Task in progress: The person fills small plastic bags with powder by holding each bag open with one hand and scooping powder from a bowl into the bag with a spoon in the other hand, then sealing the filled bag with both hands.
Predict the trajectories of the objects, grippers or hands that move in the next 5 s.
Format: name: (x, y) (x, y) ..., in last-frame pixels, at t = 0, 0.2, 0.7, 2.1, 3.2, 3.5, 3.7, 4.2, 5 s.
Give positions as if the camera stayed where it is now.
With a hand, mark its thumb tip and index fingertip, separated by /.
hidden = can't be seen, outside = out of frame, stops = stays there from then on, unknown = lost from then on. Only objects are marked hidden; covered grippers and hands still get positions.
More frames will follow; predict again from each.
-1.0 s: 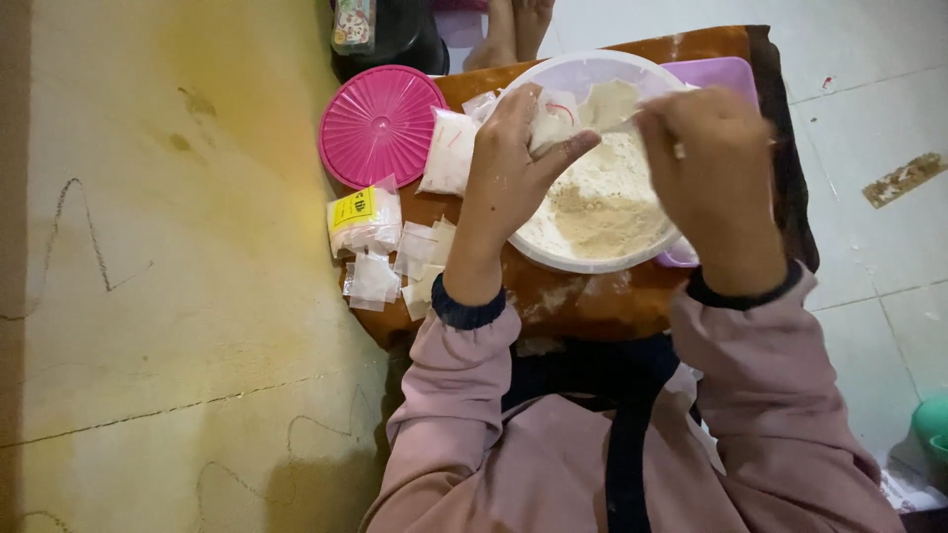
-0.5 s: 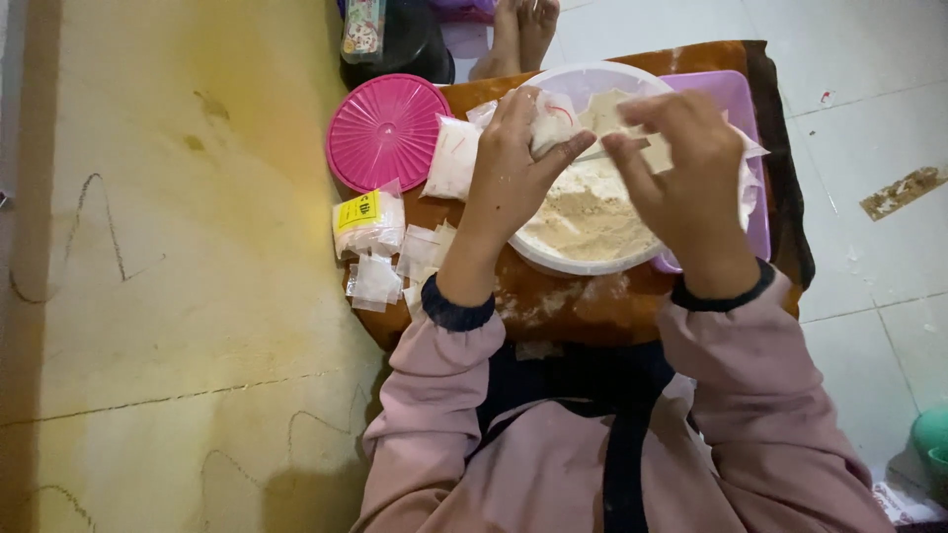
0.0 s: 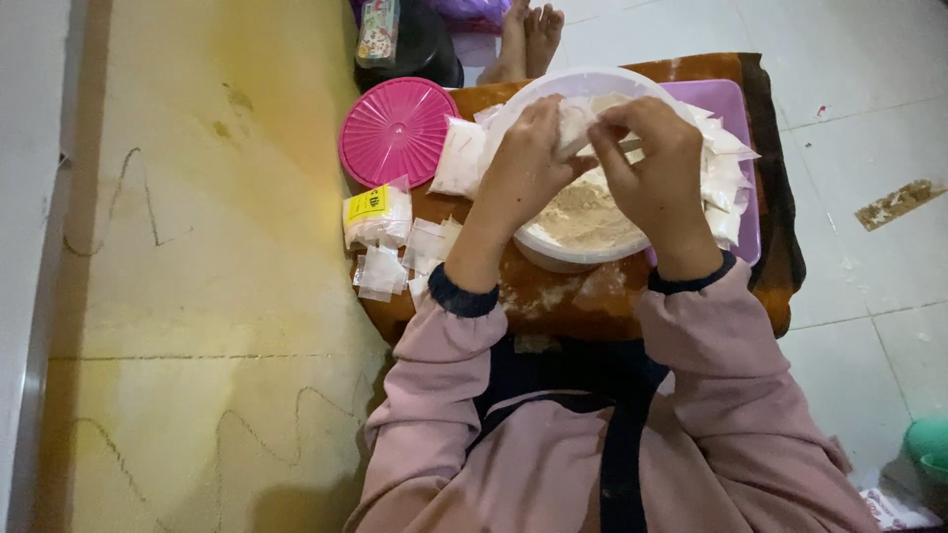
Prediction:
small clear zip bag of powder: (575, 129) (583, 136) (583, 168) (578, 175) (574, 176) (574, 180) (576, 184) stops
left hand: (588, 161)/(559, 102) (598, 162)/(573, 107) (577, 150)/(564, 147) (578, 167)/(566, 159) (568, 168)/(560, 154) (574, 176)/(565, 164) (577, 181)/(564, 171) (577, 182)/(558, 172) (554, 173)/(522, 190)
right hand: (594, 133)/(601, 124) (606, 123)/(613, 125) (603, 145)/(603, 150) (586, 164)/(590, 146) (584, 178)/(590, 138) (582, 184)/(589, 145) (586, 184)/(586, 163) (580, 187)/(585, 163) (590, 180)/(593, 167)

